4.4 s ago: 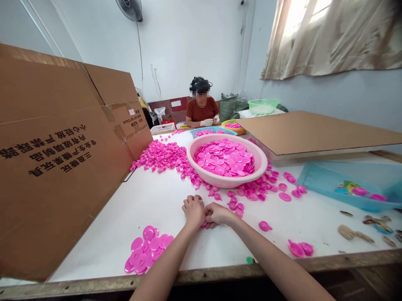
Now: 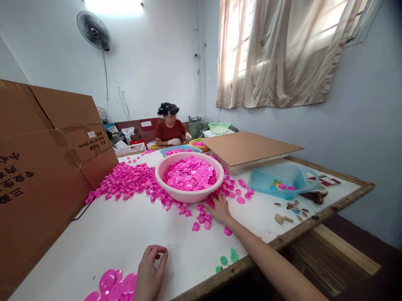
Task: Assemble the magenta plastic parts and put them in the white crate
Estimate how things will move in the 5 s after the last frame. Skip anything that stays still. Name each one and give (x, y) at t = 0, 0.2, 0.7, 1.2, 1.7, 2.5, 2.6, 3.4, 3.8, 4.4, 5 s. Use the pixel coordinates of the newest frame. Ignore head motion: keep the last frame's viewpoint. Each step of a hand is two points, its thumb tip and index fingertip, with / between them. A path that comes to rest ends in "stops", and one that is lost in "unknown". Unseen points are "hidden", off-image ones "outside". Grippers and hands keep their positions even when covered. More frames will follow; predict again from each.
left hand: (167, 252)/(167, 253) (167, 252)/(167, 252) (179, 231)/(178, 222) (194, 232)/(189, 217) (181, 224)/(180, 209) (181, 222)/(182, 213) (180, 223)/(182, 211) (185, 219)/(189, 205) (182, 220)/(185, 208) (185, 223)/(186, 216) (198, 229)/(200, 223)
right hand: (207, 204)/(211, 194) (197, 211)/(203, 200) (204, 202)/(202, 201) (188, 215)/(183, 215) (193, 214)/(189, 215) (188, 225)/(185, 224) (188, 226)/(184, 228) (196, 213)/(192, 212) (196, 209)/(192, 204) (198, 209)/(194, 208) (204, 211)/(198, 208)

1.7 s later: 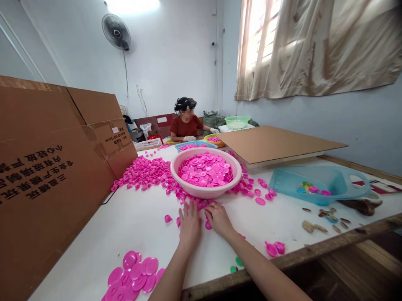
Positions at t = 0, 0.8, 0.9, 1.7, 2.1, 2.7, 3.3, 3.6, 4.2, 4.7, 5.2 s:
left hand: (194, 219)/(194, 204) (195, 217)/(196, 208) (194, 218)/(196, 206) (199, 215)/(203, 201) (196, 215)/(199, 204) (198, 218)/(200, 211) (212, 226)/(214, 220) (212, 226)/(211, 221) (212, 222)/(213, 212) (208, 223)/(212, 214) (208, 224)/(209, 217)
right hand: (207, 211)/(203, 210) (202, 221)/(199, 219) (202, 221)/(197, 223) (210, 210)/(206, 209) (210, 206)/(206, 201) (212, 206)/(208, 205) (218, 208)/(212, 205) (215, 208)/(213, 208) (222, 206)/(218, 203) (222, 208)/(220, 204) (225, 205)/(222, 207)

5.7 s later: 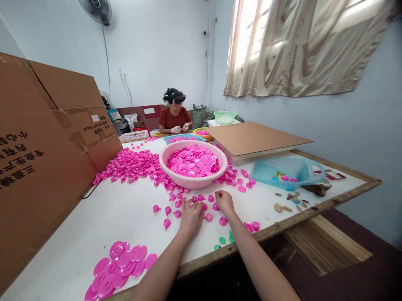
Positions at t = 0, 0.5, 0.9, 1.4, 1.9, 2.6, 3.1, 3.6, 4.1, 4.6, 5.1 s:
magenta plastic disc: hidden hidden hidden hidden hidden hidden (187, 242) (184, 226) (172, 237) (177, 240) (177, 239)
small magenta plastic cup: (223, 221) (223, 221) (223, 221) (216, 220) (200, 222) hidden hidden hidden hidden hidden hidden
left hand: (201, 212)/(206, 206) (202, 211)/(206, 209) (202, 212)/(205, 208) (195, 217)/(201, 214) (171, 214)/(169, 215) (121, 238)/(125, 234) (170, 238)/(174, 231) (174, 243)/(174, 233) (176, 241)/(171, 225) (172, 218)/(173, 214) (173, 216)/(173, 215)
right hand: (217, 194)/(215, 195) (213, 200)/(211, 201) (219, 206)/(216, 203) (207, 212)/(204, 197) (187, 205)/(185, 197) (157, 253)/(147, 255) (187, 241)/(182, 240) (183, 224)/(182, 220) (171, 236)/(175, 231) (174, 238)/(176, 232) (177, 234)/(178, 232)

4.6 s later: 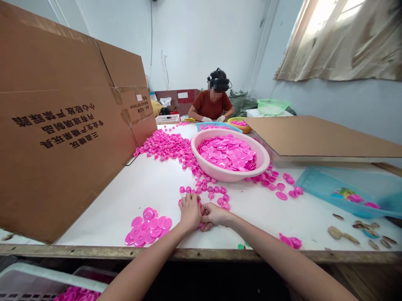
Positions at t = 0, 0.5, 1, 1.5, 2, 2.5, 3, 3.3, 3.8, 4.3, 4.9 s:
magenta plastic disc: hidden (165, 223) (164, 224) (193, 213) (202, 213) (197, 215) (196, 217) (198, 219) (199, 214) hidden hidden
magenta plastic disc: hidden hidden hidden hidden hidden (163, 222) (163, 222) (163, 222) (163, 222) (162, 224) (209, 212)
right hand: (198, 222)/(201, 217) (201, 219)/(202, 218) (169, 227)/(163, 228) (192, 217)/(187, 212) (200, 210)/(201, 206) (195, 213)/(196, 212) (193, 213)/(198, 212) (198, 218)/(200, 217) (197, 218)/(201, 219) (173, 228)/(160, 221) (211, 213)/(207, 213)

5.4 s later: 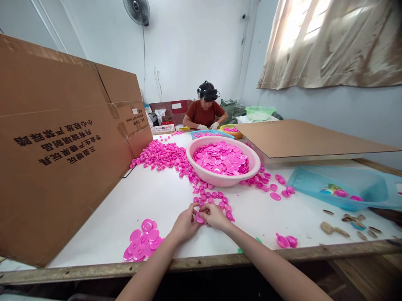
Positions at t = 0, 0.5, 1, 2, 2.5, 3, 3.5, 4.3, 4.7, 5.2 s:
magenta plastic disc: (200, 217) (198, 229) (199, 232) hidden hidden hidden hidden hidden hidden hidden
magenta plastic disc: hidden hidden hidden hidden (188, 233) (203, 218) (196, 214) (194, 222) (195, 224) (184, 233)
left hand: (201, 221)/(200, 205) (195, 203)/(195, 203) (195, 209)/(196, 202) (122, 241)/(117, 234) (190, 211)/(192, 200) (192, 211)/(194, 209) (194, 218)/(192, 204) (191, 202)/(191, 200) (191, 204)/(193, 200) (189, 212)/(187, 219)
right hand: (199, 213)/(199, 214) (197, 222)/(197, 220) (200, 226)/(200, 227) (163, 252)/(155, 246) (193, 234)/(184, 232) (202, 222)/(199, 218) (197, 209)/(196, 207) (193, 218)/(194, 217) (198, 225)/(200, 220) (191, 228)/(194, 231)

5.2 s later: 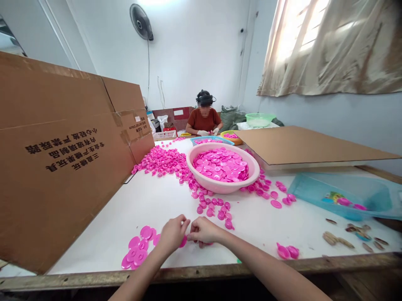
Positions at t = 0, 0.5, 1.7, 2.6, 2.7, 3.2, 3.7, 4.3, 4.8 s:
magenta plastic disc: (207, 235) (205, 234) (202, 224) (202, 233) (199, 234) (181, 240) hidden hidden hidden
magenta plastic disc: hidden (158, 239) (158, 239) (158, 239) (158, 239) (158, 239) (170, 240) (223, 234) (206, 219)
left hand: (188, 219)/(186, 225) (136, 260)/(134, 248) (206, 231)/(202, 214) (197, 212)/(199, 210) (198, 211)/(199, 209) (177, 223)/(182, 239) (109, 282)/(109, 273) (203, 221)/(204, 221) (205, 228)/(201, 216)
right hand: (190, 235)/(193, 238) (201, 234)/(200, 229) (200, 223)/(202, 221) (202, 230)/(200, 224) (201, 228)/(200, 222) (178, 240)/(181, 235) (176, 248)/(164, 236) (221, 240)/(218, 230) (206, 218)/(205, 214)

